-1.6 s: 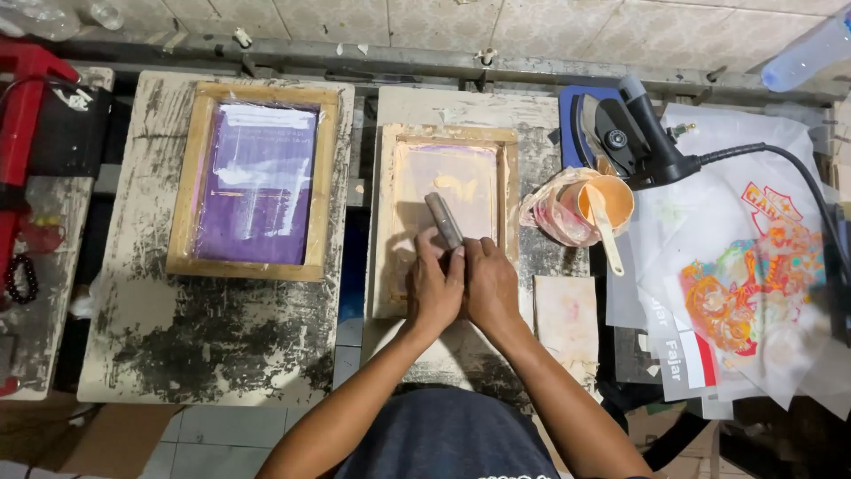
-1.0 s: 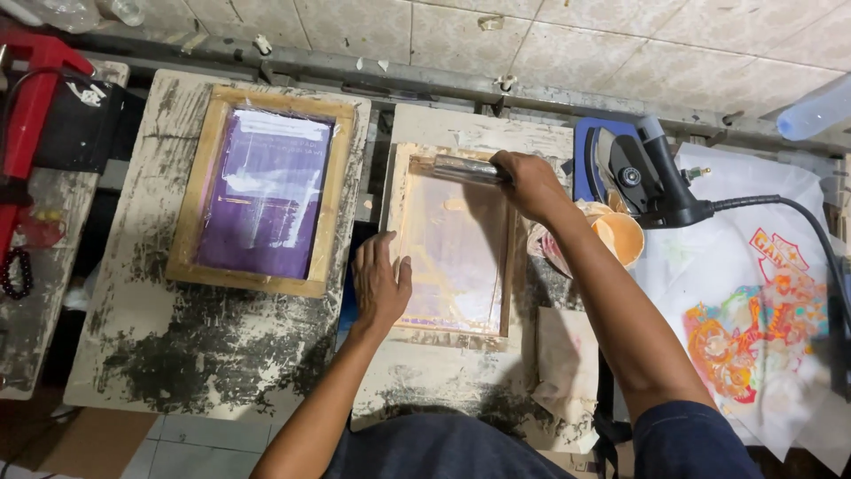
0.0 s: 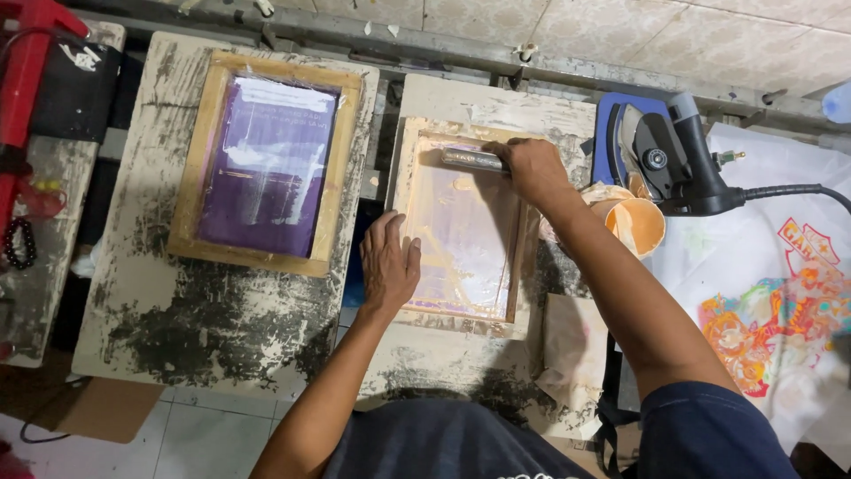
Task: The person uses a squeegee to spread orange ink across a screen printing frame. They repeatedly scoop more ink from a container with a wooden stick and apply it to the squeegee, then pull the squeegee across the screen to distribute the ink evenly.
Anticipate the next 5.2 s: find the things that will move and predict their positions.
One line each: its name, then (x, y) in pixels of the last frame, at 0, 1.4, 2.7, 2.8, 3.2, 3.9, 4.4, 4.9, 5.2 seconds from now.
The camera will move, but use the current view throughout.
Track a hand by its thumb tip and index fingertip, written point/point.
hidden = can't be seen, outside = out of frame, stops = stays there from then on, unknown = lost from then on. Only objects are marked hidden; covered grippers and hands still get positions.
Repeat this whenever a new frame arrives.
metal-handled squeegee: (473, 160) (473, 229) (472, 244) (472, 242) (462, 234) (461, 212) (436, 239) (446, 230) (440, 218)
left hand: (414, 241)/(405, 217) (407, 241)/(403, 219) (395, 239)/(400, 218) (395, 239)/(400, 218) (389, 240)/(397, 218) (418, 266)/(415, 245) (429, 256)/(422, 239) (385, 254)/(378, 231) (380, 248)/(377, 226)
right hand: (507, 180)/(499, 165) (504, 249)/(507, 244) (443, 278)/(466, 275) (440, 275)/(463, 271) (429, 259)/(459, 259) (432, 218)/(458, 236) (465, 245)/(429, 205) (452, 240)/(450, 223) (447, 229)/(446, 211)

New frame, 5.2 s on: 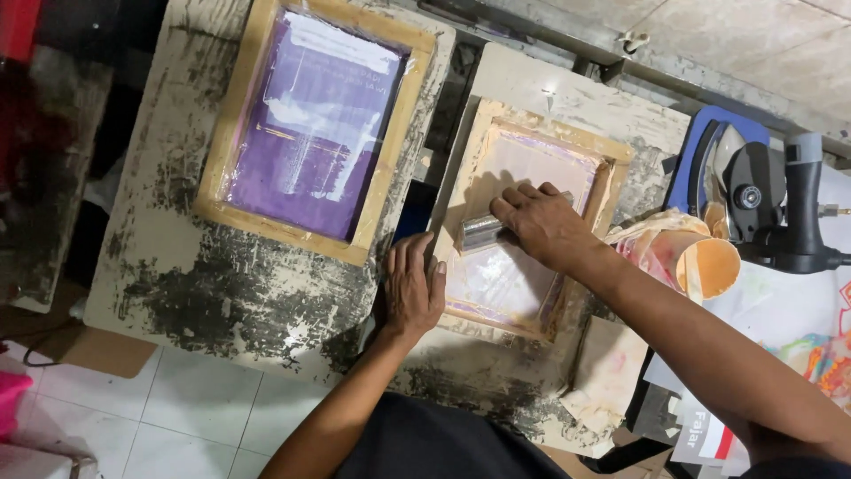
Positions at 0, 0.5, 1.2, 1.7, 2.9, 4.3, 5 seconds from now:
metal-handled squeegee: (497, 226) (515, 189) (539, 159) (563, 189) (513, 255) (518, 255) (520, 251)
wooden ink stick: (694, 277) (694, 277) (694, 277) (694, 277) (694, 277) (597, 350) (591, 336)
left hand: (437, 262)/(435, 231) (439, 262)/(437, 233) (442, 265)/(440, 234) (441, 275)/(441, 243) (487, 232)/(487, 228) (500, 214)/(504, 216) (499, 210)/(502, 208)
right hand: (502, 240)/(506, 219) (527, 208)/(536, 182) (534, 184)/(559, 171) (552, 201)/(585, 190) (600, 332)/(627, 318) (673, 412)/(650, 383) (666, 392)/(645, 367)

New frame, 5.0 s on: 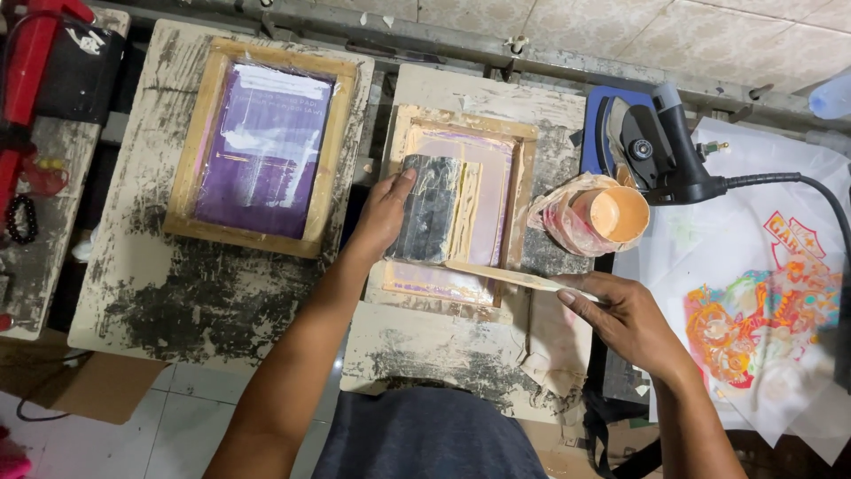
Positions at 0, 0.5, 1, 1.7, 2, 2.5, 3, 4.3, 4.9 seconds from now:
metal-handled squeegee: (437, 209) (436, 210) (432, 211) (415, 232) (415, 243) (401, 244) (403, 240) (416, 238) (424, 229)
wooden ink stick: (519, 279) (517, 281) (515, 275) (503, 248) (504, 228) (501, 208) (463, 199) (546, 223) (517, 263)
left hand: (407, 171)/(419, 177) (405, 173)/(416, 179) (404, 172)/(409, 172) (388, 191)/(396, 186) (384, 205)/(398, 200) (377, 203)/(387, 198) (381, 196)/(377, 197) (392, 217)/(391, 208) (393, 220)/(403, 204)
right hand: (564, 294)/(548, 280) (559, 296)/(545, 283) (555, 289)/(544, 276) (539, 263)/(531, 249) (540, 244)/(533, 231) (522, 229)/(530, 215) (484, 246)/(480, 222) (577, 277)/(564, 267) (551, 308)/(548, 296)

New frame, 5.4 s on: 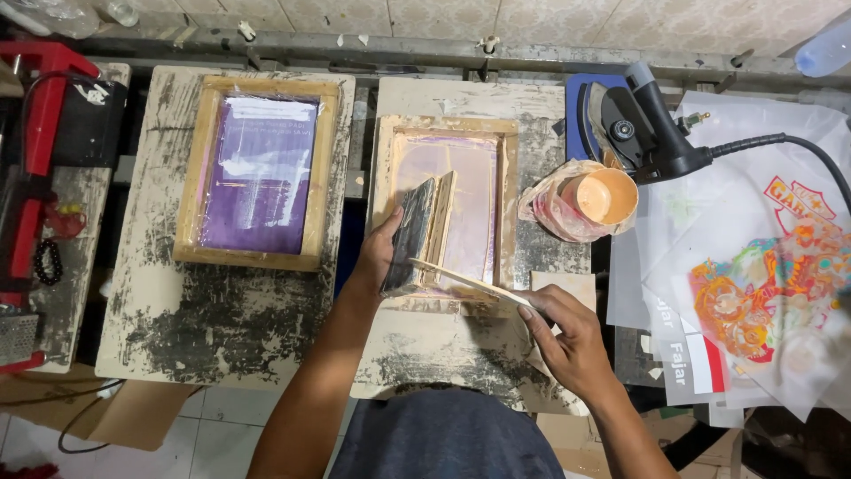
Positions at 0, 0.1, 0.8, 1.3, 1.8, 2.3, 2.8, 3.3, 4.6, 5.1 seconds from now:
metal-handled squeegee: (419, 234) (420, 236) (422, 255) (416, 274) (397, 269) (385, 268) (370, 271) (366, 269) (384, 240) (379, 238)
wooden ink stick: (476, 285) (473, 284) (486, 238) (477, 215) (484, 207) (458, 207) (457, 208) (482, 250) (475, 224) (594, 239)
left hand: (398, 211)/(401, 210) (400, 231)/(401, 211) (407, 232)/(407, 220) (413, 244)/(416, 244) (381, 249)/(395, 248) (363, 244)/(371, 240) (347, 248)/(357, 239) (342, 246)/(353, 236) (364, 216)/(372, 210) (352, 211)/(355, 203)
right hand: (524, 313)/(513, 293) (522, 309)/(511, 290) (528, 267)/(519, 254) (517, 246)/(511, 237) (516, 257)/(521, 249) (473, 256)/(472, 229) (465, 271)/(465, 240) (500, 283)/(491, 269) (476, 302)/(477, 278) (593, 293)/(613, 264)

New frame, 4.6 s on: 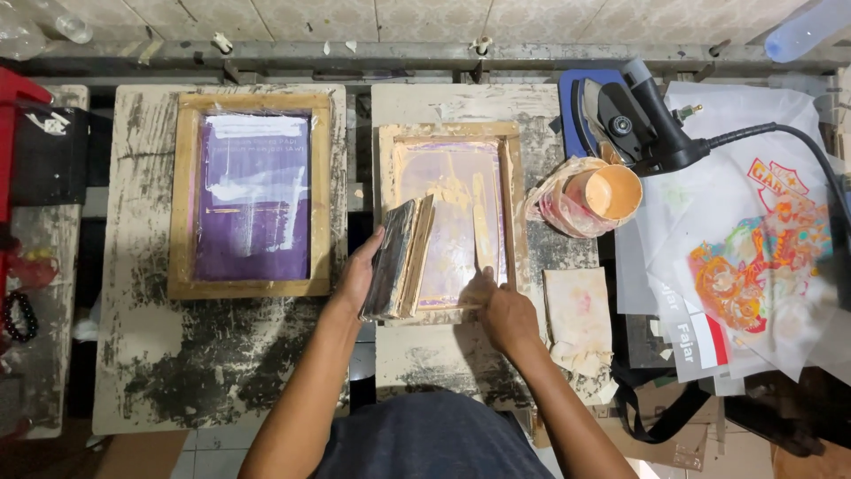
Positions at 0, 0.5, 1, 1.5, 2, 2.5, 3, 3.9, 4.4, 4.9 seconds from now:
metal-handled squeegee: (398, 257) (398, 258) (449, 262) (478, 254) (434, 250) (427, 252) (455, 252) (429, 204) (424, 179) (425, 177)
wooden ink stick: (481, 229) (618, 243) (607, 222) stops
left hand: (376, 235)/(380, 226) (370, 233)/(367, 222) (443, 240)/(425, 237) (413, 242)/(412, 233) (371, 263)/(381, 250) stops
right hand: (492, 308)/(489, 283) (625, 296)/(639, 266) (460, 338)/(480, 259) (499, 269)/(510, 250) (433, 254)/(453, 250) (411, 262)/(439, 255) (448, 263)/(475, 253) (423, 215)/(445, 212) (418, 187)/(440, 185) (418, 183)/(443, 179)

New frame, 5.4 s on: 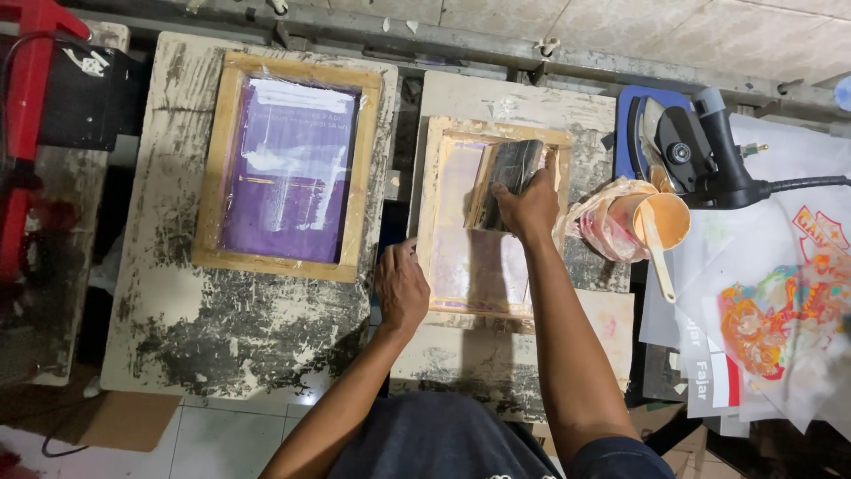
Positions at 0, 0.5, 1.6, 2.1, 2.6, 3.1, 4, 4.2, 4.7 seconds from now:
metal-handled squeegee: (508, 182) (515, 196) (492, 190) (499, 169) (485, 193) (487, 191) (493, 206) (488, 194) (494, 167)
left hand: (408, 255)/(417, 244) (501, 260)/(496, 221) (481, 212)/(487, 192) (478, 182)/(491, 163) (458, 204)/(474, 188) (461, 197)/(477, 187) (465, 213)/(483, 197) (464, 200)/(481, 192) (464, 174)/(480, 161)
right hand: (493, 190)/(524, 188) (498, 201)/(530, 197) (521, 185)/(523, 177) (530, 181)/(531, 167) (508, 201)/(510, 194) (516, 213)/(516, 200) (519, 218)/(517, 210) (513, 203)/(504, 190) (519, 183)/(519, 172)

